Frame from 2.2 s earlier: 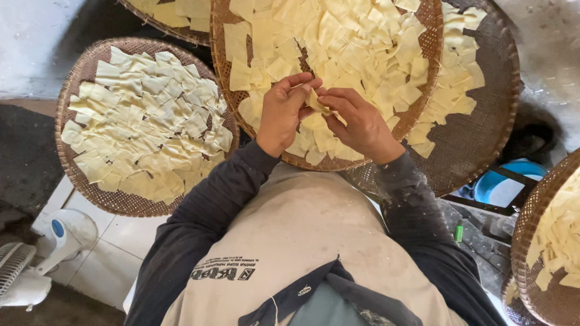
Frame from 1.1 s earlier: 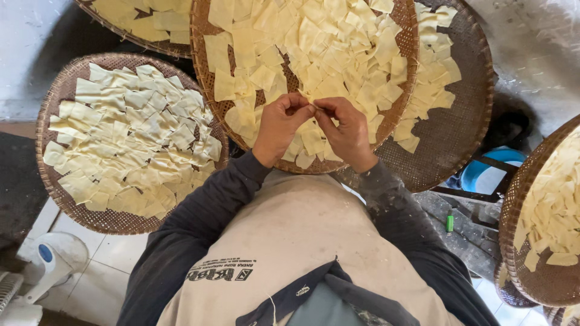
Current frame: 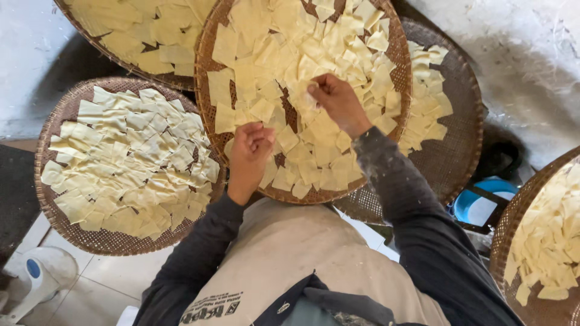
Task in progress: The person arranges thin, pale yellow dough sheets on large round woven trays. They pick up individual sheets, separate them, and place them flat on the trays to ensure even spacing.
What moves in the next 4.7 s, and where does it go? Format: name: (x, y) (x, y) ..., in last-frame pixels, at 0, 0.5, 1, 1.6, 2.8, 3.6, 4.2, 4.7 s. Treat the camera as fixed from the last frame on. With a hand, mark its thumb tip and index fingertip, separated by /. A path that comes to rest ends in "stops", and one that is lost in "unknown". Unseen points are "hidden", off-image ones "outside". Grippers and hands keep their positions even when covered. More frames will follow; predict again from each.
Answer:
thin pale yellow dough sheet: hidden hidden (330, 33) (331, 43) (307, 140) (317, 164) (296, 149) (302, 169)
thin pale yellow dough sheet: hidden hidden hidden hidden (329, 138) (326, 162) (380, 132) hidden
left hand: (271, 138)/(261, 126) (240, 155)/(229, 142) (241, 152)/(233, 139) (261, 142)/(257, 128) (288, 140)/(292, 137) (322, 165)/(314, 157) (291, 151)/(290, 145) (298, 168)/(300, 156)
right hand: (310, 88)/(311, 88) (347, 26)/(349, 23) (335, 31)/(332, 26) (342, 43)/(342, 41) (341, 141)/(338, 137) (332, 159)/(331, 153) (380, 139)/(381, 137) (323, 177)/(323, 166)

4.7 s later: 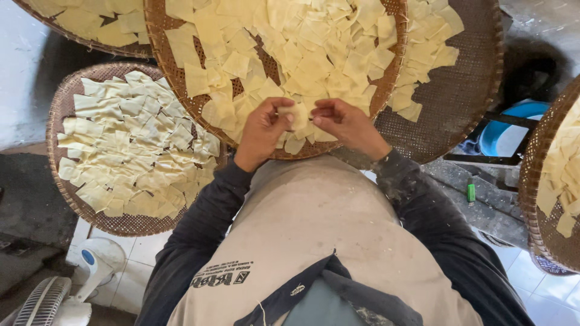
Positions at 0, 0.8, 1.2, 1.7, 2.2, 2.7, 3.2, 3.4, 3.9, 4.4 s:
thin pale yellow dough sheet: hidden hidden outside (280, 70) (287, 85) (288, 94) (277, 108) (273, 107) hidden hidden
left hand: (291, 116)/(291, 102) (232, 119)/(222, 105) (224, 127)/(217, 115) (287, 81)/(285, 57) (292, 94)/(288, 81) (281, 98)/(273, 91) (274, 118)/(269, 93) (260, 114)/(252, 89) (242, 119)/(232, 104) (228, 123)/(215, 107)
right hand: (319, 122)/(319, 111) (286, 33)/(285, 29) outside (288, 71)/(289, 65) (298, 79)/(296, 77) (292, 91)/(292, 82) (287, 102)/(292, 93) (304, 82)/(305, 78) (283, 6)/outside (288, 4)/outside

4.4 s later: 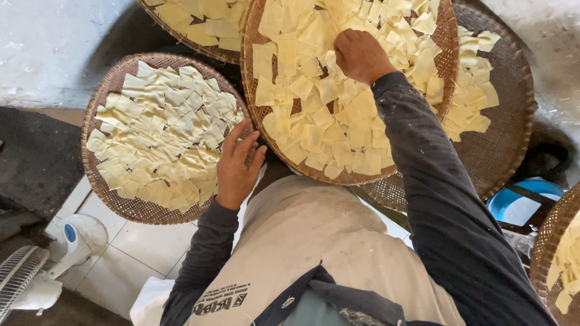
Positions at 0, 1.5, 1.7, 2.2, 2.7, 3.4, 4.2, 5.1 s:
thin pale yellow dough sheet: hidden hidden (317, 22) (315, 53) (321, 96) (314, 114) (295, 132) hidden
left hand: (263, 149)/(256, 132) (267, 153)/(262, 139) (266, 154)/(261, 139) (287, 117)/(276, 91) (310, 106)/(313, 90) (303, 115)/(298, 118) (296, 136)/(303, 118) (245, 122)/(236, 106)
right hand: (339, 50)/(339, 46) (315, 32)/(321, 26) (314, 33)/(324, 16) (318, 55)/(317, 33) (334, 85)/(330, 65) (321, 111)/(315, 112) (313, 126)/(305, 117) (324, 49)/(329, 39)

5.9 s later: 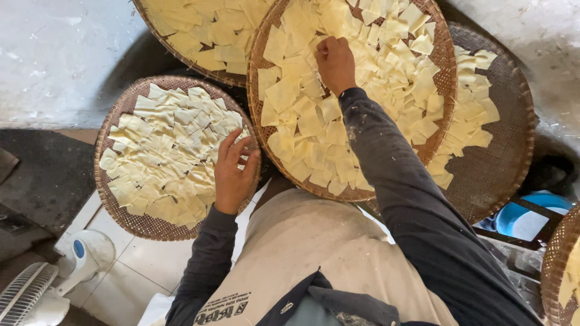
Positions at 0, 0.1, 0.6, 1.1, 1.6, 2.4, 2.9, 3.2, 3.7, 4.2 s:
thin pale yellow dough sheet: hidden (316, 47) (282, 58) hidden hidden hidden hidden hidden hidden hidden
thin pale yellow dough sheet: hidden hidden hidden hidden hidden hidden (326, 19) outside outside outside
left hand: (257, 153)/(250, 138) (257, 153)/(251, 139) (259, 155)/(252, 140) (244, 167)/(238, 155) (250, 170)/(242, 156) (265, 173)/(259, 158) (261, 173)/(255, 160) (258, 175)/(252, 162) (256, 176)/(250, 162) (263, 174)/(257, 160)
right hand: (319, 53)/(322, 48) (316, 54)/(319, 48) (287, 61)/(291, 44) (338, 26)/(342, 22) (329, 24)/(334, 16) (327, 25)/(327, 13) (327, 25)/(333, 21) outside outside (338, 20)/(343, 18)

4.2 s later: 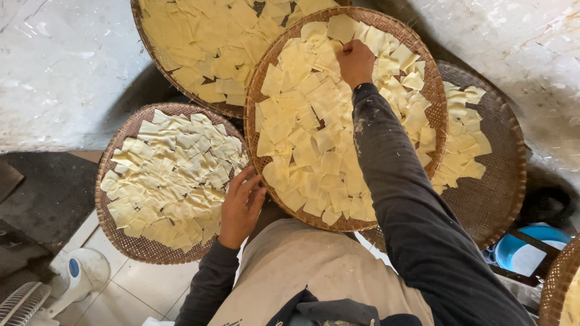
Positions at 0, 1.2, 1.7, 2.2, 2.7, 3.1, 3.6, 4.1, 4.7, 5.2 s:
thin pale yellow dough sheet: hidden hidden hidden (340, 57) (337, 164) (359, 144) (350, 52) hidden hidden hidden
left hand: (263, 190)/(258, 176) (252, 179)/(249, 169) (251, 193)/(246, 182) (261, 181)/(257, 170) (332, 178)/(330, 167) (312, 172)/(312, 163) (268, 196)/(266, 188) (274, 182)/(271, 176) (297, 183)/(295, 176) (296, 180)/(295, 172)
right hand: (340, 50)/(345, 48) (328, 90)/(329, 84) (325, 54)/(327, 50) (339, 55)/(343, 50) (342, 171)/(341, 161) (370, 142)/(372, 138) (372, 49)/(376, 44) (396, 125)/(399, 119) (376, 120)/(380, 113) (375, 107)/(379, 107)

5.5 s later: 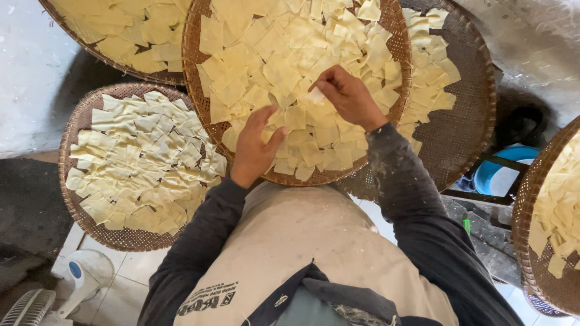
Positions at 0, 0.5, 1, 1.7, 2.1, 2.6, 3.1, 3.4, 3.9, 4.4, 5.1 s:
thin pale yellow dough sheet: (316, 98) (302, 132) (302, 139) (289, 144) (297, 124) (308, 131) hidden hidden hidden hidden hidden
thin pale yellow dough sheet: hidden hidden hidden hidden hidden hidden hidden hidden (324, 91) (337, 90) hidden
left hand: (284, 129)/(274, 107) (297, 124)/(298, 118) (298, 134)/(303, 130) (282, 141)/(287, 137) (291, 131)/(293, 119) (297, 137)/(298, 127) (287, 135)/(287, 125) (283, 133)/(282, 125) (279, 134)/(279, 126) (274, 135)/(276, 126) (252, 141)/(253, 131)
right hand: (321, 85)/(322, 87) (309, 127)/(311, 115) (306, 133)/(307, 125) (397, 35)/(398, 31) (301, 135)/(303, 118) (320, 120)/(315, 116) (352, 86)/(354, 76) (323, 96)/(328, 90) (327, 86)/(328, 84) (347, 79)/(342, 80) (331, 69)/(327, 57)

